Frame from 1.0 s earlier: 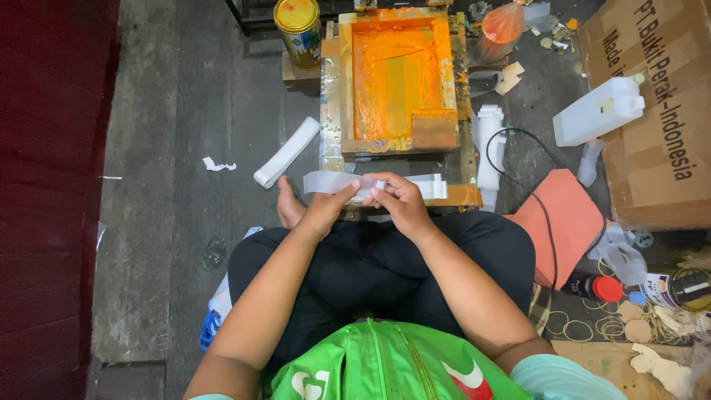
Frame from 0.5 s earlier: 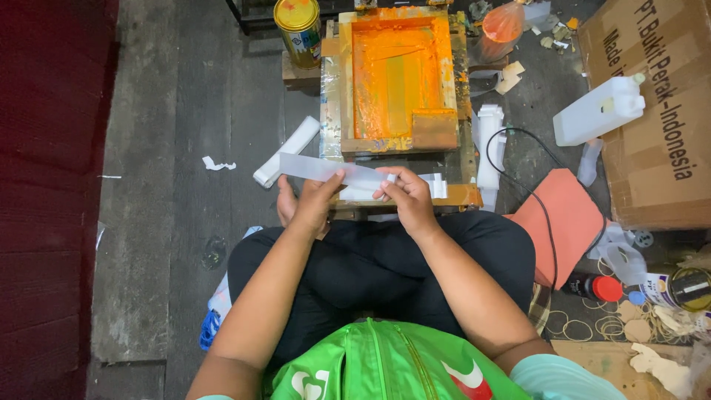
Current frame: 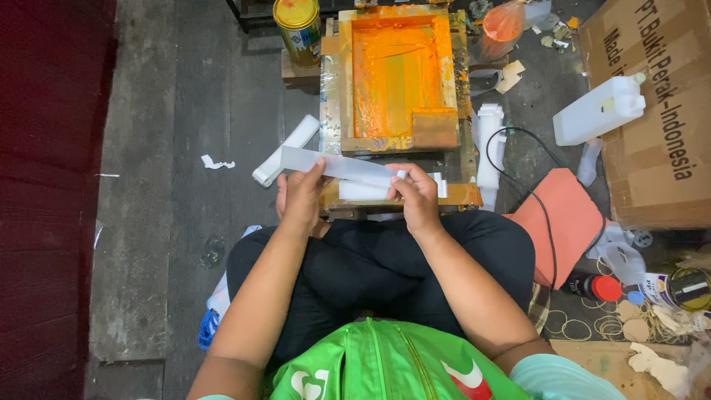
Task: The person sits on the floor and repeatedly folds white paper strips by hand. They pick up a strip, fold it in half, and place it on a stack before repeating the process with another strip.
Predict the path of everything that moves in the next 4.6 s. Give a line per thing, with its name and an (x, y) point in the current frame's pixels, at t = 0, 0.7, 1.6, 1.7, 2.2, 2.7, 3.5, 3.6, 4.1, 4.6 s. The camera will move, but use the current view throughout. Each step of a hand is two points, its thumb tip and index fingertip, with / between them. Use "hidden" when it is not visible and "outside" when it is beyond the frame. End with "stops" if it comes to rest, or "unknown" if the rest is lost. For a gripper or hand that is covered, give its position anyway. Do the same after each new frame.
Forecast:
translucent white paper strip: (343, 168) (355, 164) (360, 160) (362, 160) (366, 162) (371, 160) (388, 168) (393, 170) (411, 178) (421, 184)
left hand: (322, 155)/(327, 162) (307, 153)/(313, 153) (305, 162)/(305, 155) (307, 162)/(305, 156) (311, 165)/(309, 157) (308, 167)/(315, 152) (325, 167)/(327, 153) (328, 168)/(330, 153) (347, 175)/(353, 164) (356, 184)/(362, 172)
right hand: (394, 178)/(387, 167) (405, 174)/(402, 162) (413, 172)/(404, 159) (415, 172)/(406, 161) (417, 172)/(412, 166) (410, 169)/(429, 151) (398, 174)/(401, 152) (397, 175)/(399, 153) (394, 176)/(395, 158) (389, 179)/(389, 162)

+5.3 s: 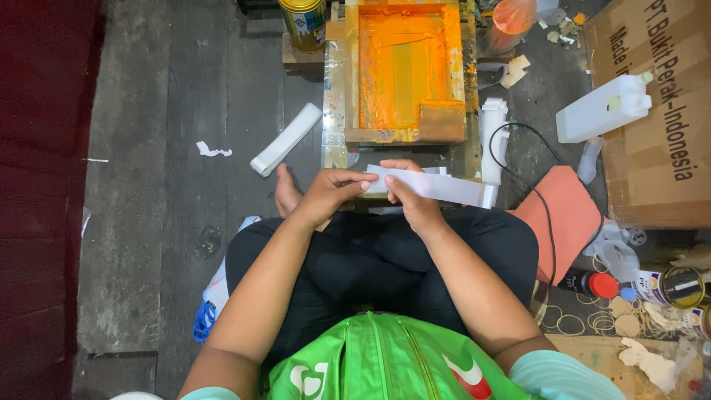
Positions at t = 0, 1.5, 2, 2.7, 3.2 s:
translucent white paper strip: (431, 186) (401, 177) (384, 172) (371, 168) (366, 166)
left hand: (370, 181)/(375, 170) (347, 162)/(343, 154) (330, 158)/(326, 149) (317, 153)/(313, 147) (313, 152)/(308, 146)

